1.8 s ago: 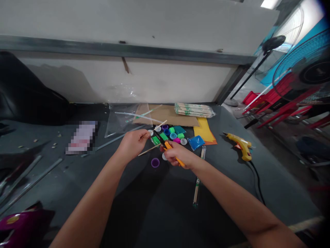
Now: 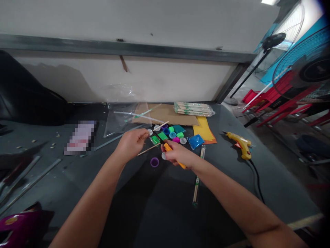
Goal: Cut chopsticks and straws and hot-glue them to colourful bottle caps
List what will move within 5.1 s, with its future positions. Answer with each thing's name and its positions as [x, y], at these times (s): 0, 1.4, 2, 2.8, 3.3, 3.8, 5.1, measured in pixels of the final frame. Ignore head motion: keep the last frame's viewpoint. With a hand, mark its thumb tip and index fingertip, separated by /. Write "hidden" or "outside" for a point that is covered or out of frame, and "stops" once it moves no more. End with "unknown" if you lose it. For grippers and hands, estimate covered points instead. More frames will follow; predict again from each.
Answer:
orange-handled cutting pliers: [167, 147] [167, 145] [161, 150] [167, 147] [166, 145] [162, 149] [157, 162]
wooden chopstick: [156, 129] [156, 128] [153, 134] [157, 132] [155, 131] [153, 131] [139, 138]
right hand: [165, 158]/[164, 151] [167, 158]/[163, 149] [161, 159]/[162, 151] [167, 161]/[163, 152] [167, 160]/[162, 151] [163, 156]/[166, 149] [157, 178]/[155, 168]

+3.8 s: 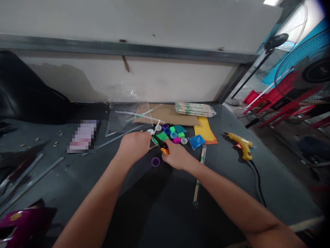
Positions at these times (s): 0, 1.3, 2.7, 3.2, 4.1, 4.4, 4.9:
orange-handled cutting pliers: [163, 149] [158, 161] [171, 139] [169, 148] [185, 129] [185, 130] [183, 132]
wooden chopstick: [155, 131] [140, 137] hidden hidden hidden hidden hidden
wooden chopstick: [153, 147] [153, 147] [150, 149] [157, 145] [169, 136] [162, 150] [160, 152]
left hand: [147, 137]/[146, 141] [149, 140]/[147, 145] [157, 139]/[154, 136] [160, 138]/[158, 134] [168, 141]/[167, 140] [170, 143]/[168, 144] [168, 143]/[169, 144]
right hand: [164, 156]/[167, 149] [158, 177]/[156, 168] [168, 151]/[165, 140] [163, 159]/[160, 143] [173, 134]/[178, 127] [174, 135]/[179, 127] [171, 138]/[176, 129]

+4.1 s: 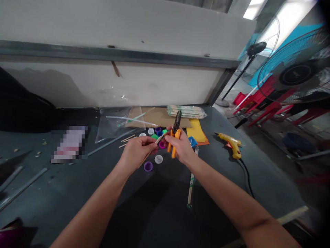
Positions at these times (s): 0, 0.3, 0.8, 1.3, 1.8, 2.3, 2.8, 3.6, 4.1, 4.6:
orange-handled cutting pliers: [175, 132] [176, 133] [173, 135] [177, 133] [173, 135] [157, 156] [156, 157] [158, 155] [157, 153] [153, 158]
wooden chopstick: [159, 140] [153, 154] [151, 156] [152, 152] [148, 145] [137, 145] [142, 144] [145, 141] [147, 137] [144, 142]
left hand: [160, 145]/[159, 144] [161, 147]/[160, 148] [160, 147]/[160, 148] [158, 148]/[158, 150] [151, 146]/[151, 146] [142, 145]/[139, 145] [143, 145]/[141, 146] [143, 144]/[144, 150] [141, 142]/[143, 145] [138, 145]/[138, 151]
right hand: [164, 138]/[169, 130] [165, 139]/[170, 131] [162, 142]/[167, 132] [165, 138]/[171, 130] [163, 139]/[168, 133] [154, 167]/[155, 162] [153, 168]/[153, 164] [156, 167]/[154, 159] [155, 164]/[154, 158] [153, 165]/[155, 158]

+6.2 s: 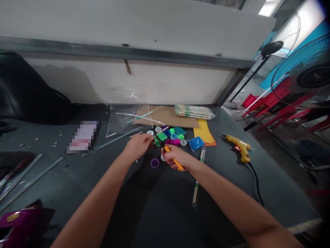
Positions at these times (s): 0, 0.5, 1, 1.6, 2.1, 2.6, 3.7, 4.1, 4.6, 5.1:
orange-handled cutting pliers: [167, 148] [167, 148] [167, 148] [167, 150] [169, 149] [169, 149] [165, 150] [166, 147] [171, 146] [164, 159]
wooden chopstick: [156, 134] [157, 134] [156, 133] [156, 134] [157, 133] [156, 134] [152, 136] [154, 137] [142, 139] [140, 145]
left hand: [153, 138]/[153, 145] [154, 137]/[153, 142] [153, 137]/[153, 141] [153, 138]/[153, 143] [154, 137]/[153, 143] [153, 137]/[154, 143] [151, 138]/[150, 143] [151, 137]/[150, 143] [142, 141]/[143, 142] [145, 136]/[144, 141]
right hand: [165, 160]/[164, 153] [165, 160]/[164, 152] [164, 159]/[163, 152] [165, 160]/[164, 153] [167, 163]/[164, 154] [170, 163]/[166, 155] [165, 159]/[166, 153] [165, 156]/[168, 149] [170, 158]/[166, 151] [166, 171]/[163, 164]

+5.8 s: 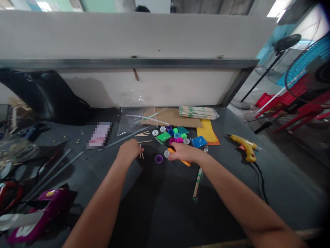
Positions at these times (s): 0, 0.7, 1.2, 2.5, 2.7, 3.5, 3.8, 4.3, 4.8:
orange-handled cutting pliers: [171, 150] [168, 171] [170, 166] stops
short chopstick pieces: [141, 154] [156, 145] [164, 138] [167, 139] stops
left hand: [143, 150]/[139, 152] [157, 143]/[155, 143] [165, 140]/[164, 140] [165, 142]/[167, 143] [168, 141]/[169, 142] [171, 144]/[170, 145] [171, 144]/[170, 146] [170, 146]/[169, 149] [166, 144]/[167, 147]
right hand: [169, 159]/[171, 152] [175, 173]/[166, 163] [169, 143]/[167, 143] [166, 141]/[165, 140] [168, 137]/[169, 137] [168, 138]/[168, 136] [168, 137]/[168, 135] [168, 138]/[169, 137] [170, 137]/[172, 136]

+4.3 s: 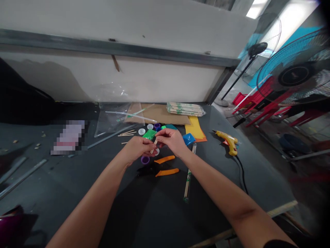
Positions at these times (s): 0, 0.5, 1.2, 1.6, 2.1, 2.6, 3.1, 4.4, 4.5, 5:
orange-handled cutting pliers: [159, 167] [159, 167] [159, 167] [159, 167] [159, 167] [173, 156] [171, 160] stops
short chopstick pieces: [155, 143] [155, 140] [148, 138] [143, 138] [133, 145] [140, 147] [148, 148] stops
left hand: [158, 146]/[157, 149] [154, 145]/[154, 148] [147, 139]/[150, 135] [147, 141]/[152, 140] [138, 146]/[139, 151] [143, 149]/[143, 156] [147, 151]/[147, 160] [146, 154]/[145, 162] stops
right hand: [155, 138]/[156, 137] [158, 137]/[159, 135] [151, 142]/[152, 142] [146, 147]/[148, 147] [166, 180]/[158, 156] [173, 167]/[168, 157] [170, 169]/[168, 159] stops

